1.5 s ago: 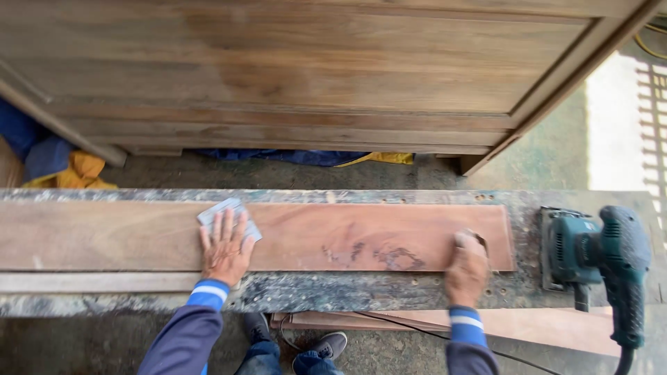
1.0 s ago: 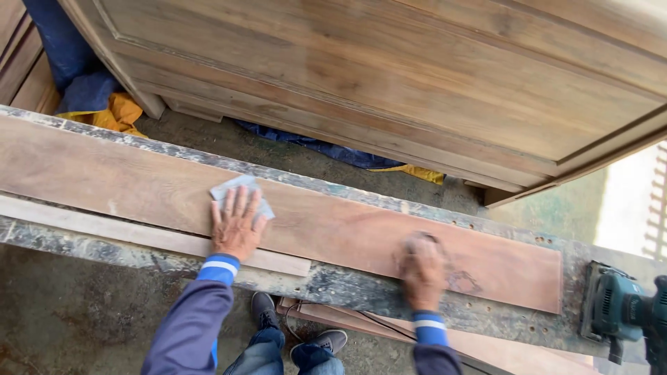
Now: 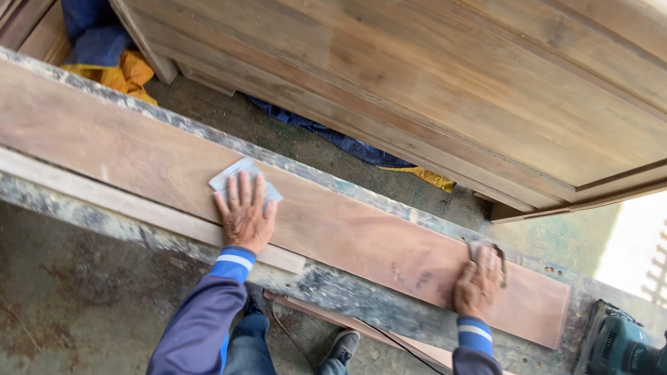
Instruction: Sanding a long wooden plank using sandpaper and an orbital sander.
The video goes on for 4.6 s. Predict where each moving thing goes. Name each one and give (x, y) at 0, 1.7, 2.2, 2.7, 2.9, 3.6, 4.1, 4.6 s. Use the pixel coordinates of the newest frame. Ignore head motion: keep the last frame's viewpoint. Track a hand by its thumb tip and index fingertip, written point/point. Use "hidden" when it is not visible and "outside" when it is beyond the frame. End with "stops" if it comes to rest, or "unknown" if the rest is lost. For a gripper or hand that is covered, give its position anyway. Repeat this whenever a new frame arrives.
pale blue-gray sandpaper sheet: (245, 184) outside outside outside outside (27, 334) outside outside
worn brown folded sandpaper: (487, 260) hidden hidden hidden (337, 229) (242, 209) (86, 157) (87, 150)
left hand: (274, 203)/(257, 173) outside outside outside outside (19, 338)/(22, 332) outside outside

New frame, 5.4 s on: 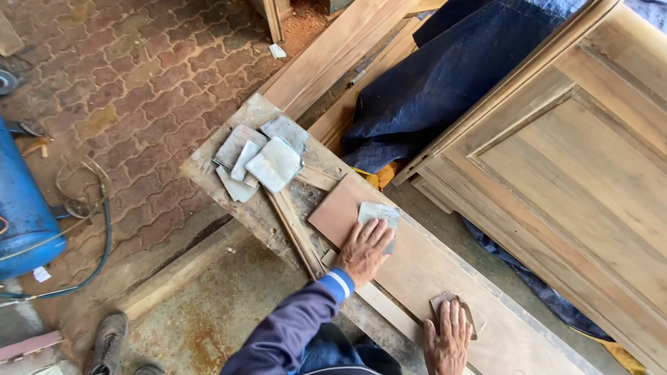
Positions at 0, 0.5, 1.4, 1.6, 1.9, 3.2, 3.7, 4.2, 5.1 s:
pale blue-gray sandpaper sheet: (378, 224) (420, 269) (347, 200) (345, 200) (347, 200) (330, 213) (461, 302) (471, 299) (473, 303)
worn brown folded sandpaper: (452, 312) (454, 318) (507, 315) (450, 279) (515, 320) (475, 272) (512, 319) outside outside
left hand: (384, 245)/(384, 218) (408, 288)/(424, 269) (368, 225)/(361, 200) (366, 224)/(360, 200) (368, 227)/(361, 201) (362, 234)/(350, 211) (468, 336)/(476, 309) (488, 330)/(486, 305) (486, 331)/(483, 305)
right hand: (428, 323)/(447, 303) (435, 331)/(454, 310) (473, 308)/(499, 297) (432, 289)/(455, 271) (490, 318)/(503, 305) (465, 284)/(466, 263) (500, 329)/(513, 311) outside outside

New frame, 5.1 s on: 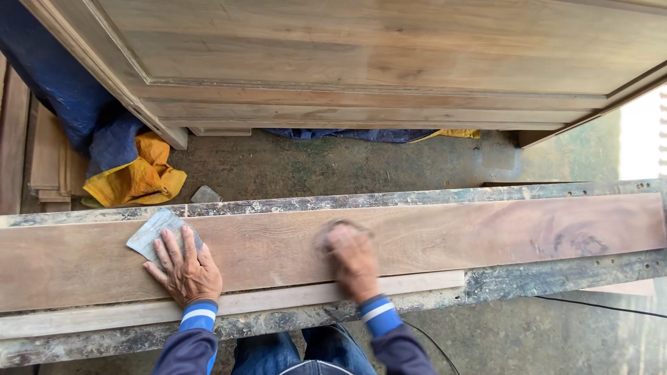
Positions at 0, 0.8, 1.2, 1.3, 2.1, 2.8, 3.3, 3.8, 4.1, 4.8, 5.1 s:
pale blue-gray sandpaper sheet: (163, 236) (161, 238) (165, 238) (165, 236) (164, 241) (161, 238) (166, 234) (166, 247) (125, 246) (118, 247) (105, 243)
worn brown folded sandpaper: (344, 237) (441, 253) (428, 261) (444, 259) (283, 253) (396, 225) (310, 247) (213, 262) (314, 237) (265, 245) (313, 263)
left hand: (205, 247)/(185, 227) (207, 248)/(188, 229) (206, 247)/(187, 228) (206, 246)/(188, 226) (205, 250)/(186, 229) (204, 248)/(186, 228) (201, 253)/(183, 230) (175, 278)/(181, 248) (137, 283)/(146, 256) (132, 283)/(140, 254) (136, 281)/(131, 246)
right hand: (341, 251)/(333, 232) (418, 255)/(428, 241) (406, 269)/(408, 251) (409, 257)/(419, 241) (274, 274)/(277, 248) (369, 235)/(377, 219) (295, 273)/(299, 247) (212, 273)/(214, 247) (279, 237)/(293, 221) (242, 257)/(255, 236) (293, 278)/(299, 257)

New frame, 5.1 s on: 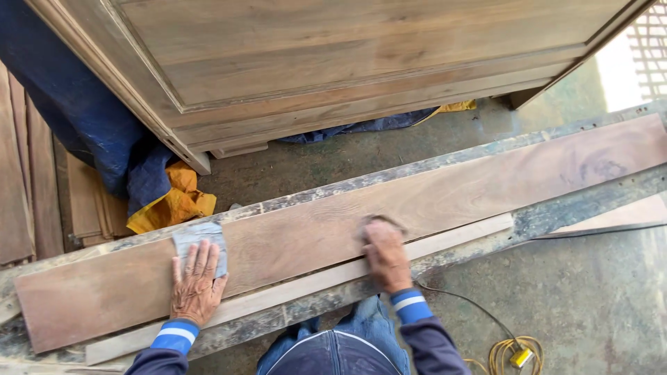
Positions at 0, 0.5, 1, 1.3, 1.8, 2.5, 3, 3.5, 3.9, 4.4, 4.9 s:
pale blue-gray sandpaper sheet: (199, 248) (437, 181) (291, 242) (499, 167) (293, 242) (309, 212) (310, 208) (308, 206) (310, 208) (491, 204) (545, 169)
worn brown folded sandpaper: (382, 230) (538, 185) (547, 176) (547, 178) (548, 175) (429, 228) (427, 223) (453, 221) (445, 218) (554, 180) (592, 155)
left hand: (230, 278)/(221, 246) (447, 209)/(443, 182) (337, 231)/(315, 217) (503, 195)/(502, 169) (331, 240)/(313, 228) (326, 240)/(327, 215) (326, 238)/(328, 211) (324, 237)/(325, 211) (325, 241)/(329, 215) (481, 228)/(498, 216) (538, 198)/(553, 182)
right hand: (367, 248)/(369, 228) (523, 192)/(528, 179) (521, 189)/(536, 169) (523, 190)/(535, 171) (528, 185)/(539, 167) (417, 251)/(425, 222) (404, 236)/(416, 216) (427, 227)/(433, 216) (432, 227)/(429, 223) (538, 186)/(546, 173) (570, 157)/(580, 146)

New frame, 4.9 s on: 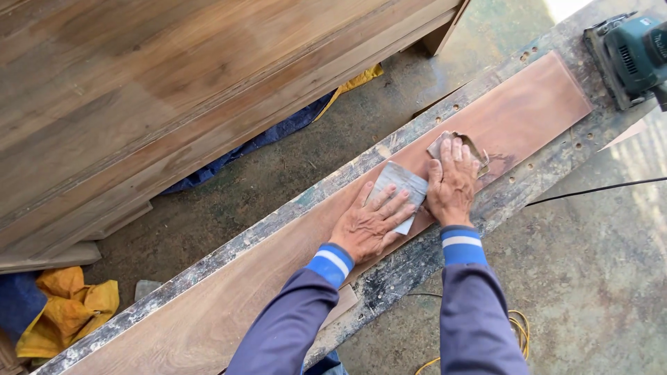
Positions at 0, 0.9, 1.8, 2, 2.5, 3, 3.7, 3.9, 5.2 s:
pale blue-gray sandpaper sheet: (397, 195) (222, 310) (221, 310) (222, 309) (221, 308) (220, 309) (222, 306) stops
worn brown folded sandpaper: (459, 152) (304, 221) (412, 186) (361, 218) (411, 218) (422, 221) (409, 218) (272, 268) (282, 295)
left hand: (396, 240)/(410, 210) (224, 350)/(239, 317) (225, 352)/(236, 317) (227, 350)/(237, 316) (225, 346)/(235, 314) (225, 348)/(235, 317) (225, 347)/(238, 314) stops
right hand: (430, 163)/(442, 141) (288, 237)/(294, 213) (385, 196)/(384, 192) (332, 233)/(340, 221) (379, 229)/(388, 215) (384, 231)/(393, 216) (380, 218)/(398, 203) (251, 296)/(256, 259) (256, 324)/(267, 290)

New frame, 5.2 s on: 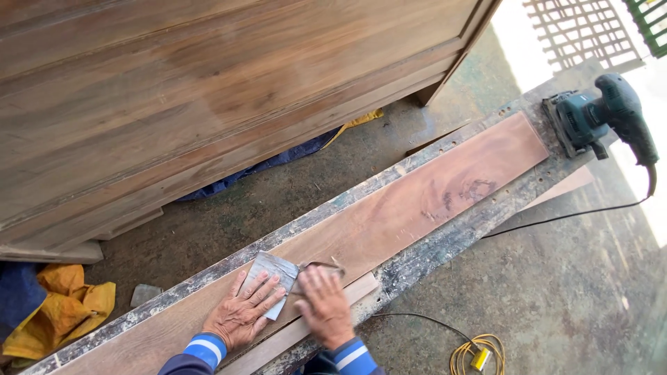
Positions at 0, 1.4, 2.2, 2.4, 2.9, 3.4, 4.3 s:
pale blue-gray sandpaper sheet: (269, 283) (296, 231) (357, 239) (285, 284) (343, 218) (328, 219) (329, 221)
worn brown folded sandpaper: (321, 276) (516, 154) (485, 175) (484, 174) (484, 176) (489, 170) (439, 172)
left hand: (269, 320)/(282, 289) (330, 242)/(313, 224) (379, 257)/(370, 236) (329, 280)/(309, 266) (378, 229)/(360, 212) (360, 229)/(339, 211) (360, 232)/(340, 214)
right hand: (299, 298)/(308, 271) (498, 161)/(506, 144) (460, 186)/(475, 165) (459, 187)/(474, 166) (457, 190)/(468, 170) (465, 189)/(469, 169) (420, 190)/(428, 165)

